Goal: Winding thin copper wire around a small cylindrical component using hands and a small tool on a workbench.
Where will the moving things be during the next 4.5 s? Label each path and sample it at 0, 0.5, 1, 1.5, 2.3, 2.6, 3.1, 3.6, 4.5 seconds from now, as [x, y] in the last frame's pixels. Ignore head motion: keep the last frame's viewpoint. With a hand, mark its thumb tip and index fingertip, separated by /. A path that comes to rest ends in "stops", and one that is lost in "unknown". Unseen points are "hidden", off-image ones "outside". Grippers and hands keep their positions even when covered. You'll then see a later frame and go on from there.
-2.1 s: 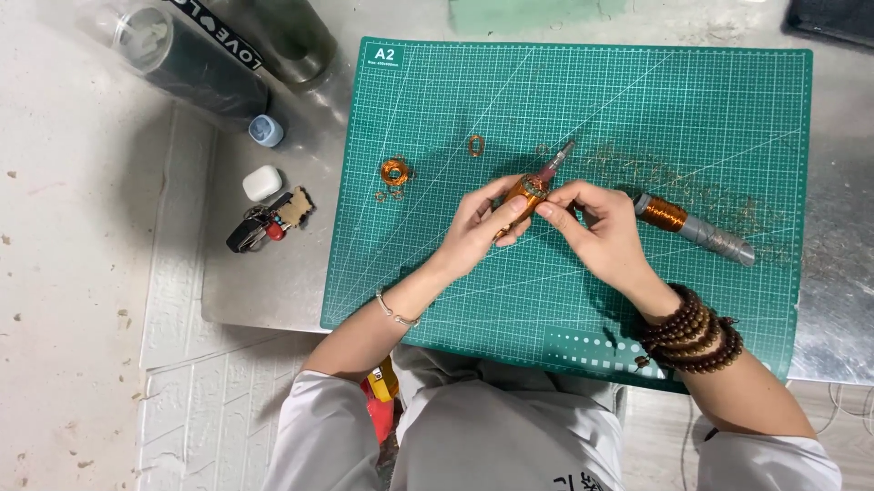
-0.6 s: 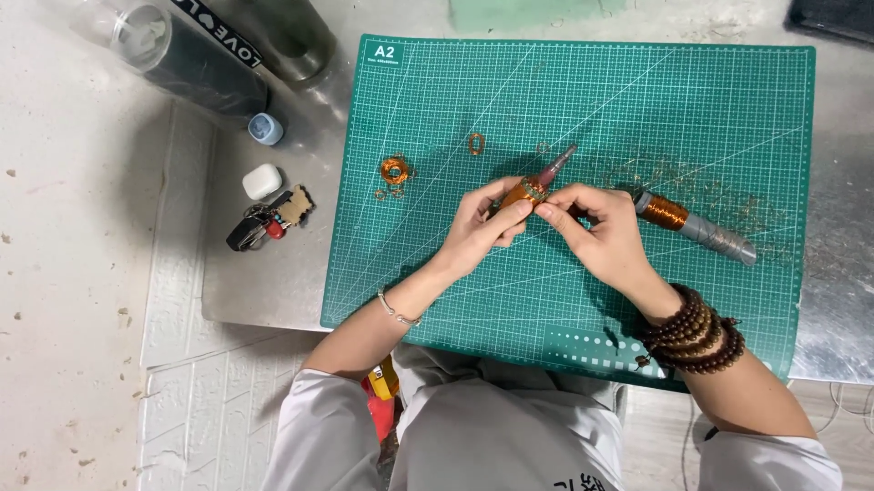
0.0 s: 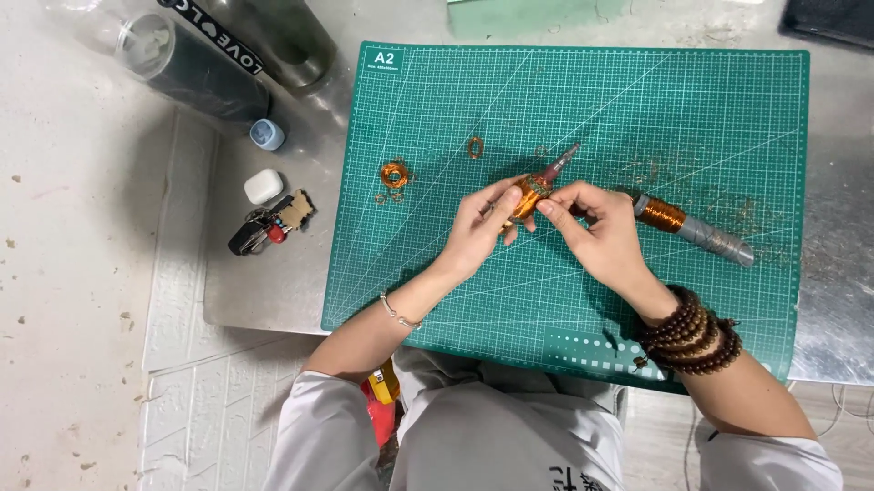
copper-wound cylindrical component with pointed tip: [531, 191] [529, 193] [527, 193] [527, 196] [525, 194] [528, 199] [522, 199] [501, 190] [450, 165]
left hand: [518, 194]/[536, 179] [521, 201]/[534, 199] [527, 203]/[536, 203] [520, 198]/[539, 203] [515, 195]/[536, 202] [520, 200]/[541, 207] [511, 200]/[534, 202] [489, 191]/[518, 188] [432, 164]/[471, 163]
right hand: [542, 202]/[541, 208] [537, 206]/[534, 212] [537, 207]/[534, 210] [548, 206]/[548, 212] [558, 207]/[558, 211] [566, 207]/[564, 210] [587, 188]/[587, 193] [613, 175]/[614, 174] [631, 162]/[635, 165]

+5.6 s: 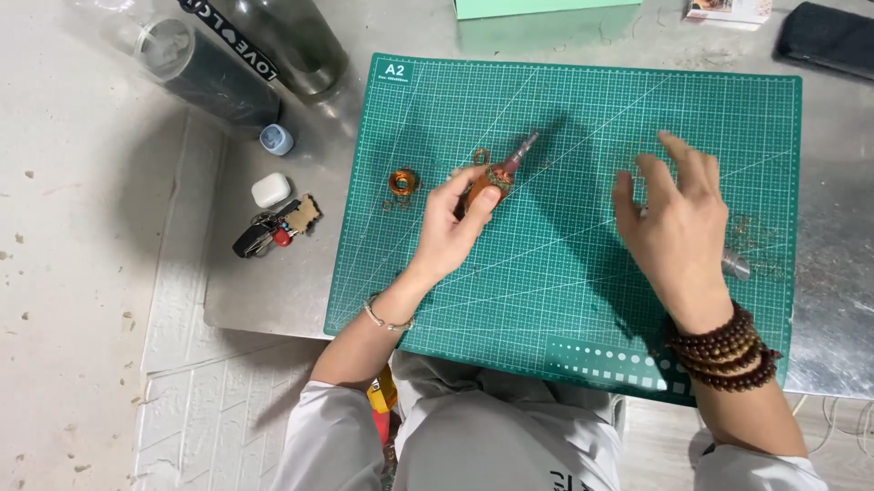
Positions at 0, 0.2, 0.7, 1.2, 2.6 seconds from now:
copper-wound cylindrical component with pointed tip: [496, 181] [507, 185] [525, 195] [528, 199] [522, 195]
left hand: [495, 193]/[507, 178] [504, 197]/[515, 184] [525, 205]/[531, 189] [515, 202]/[540, 199] [524, 207]/[528, 213]
right hand: [625, 171]/[641, 164] [563, 213]/[558, 174] [534, 223]/[530, 217] [542, 214]/[539, 217] [687, 321]/[684, 310]

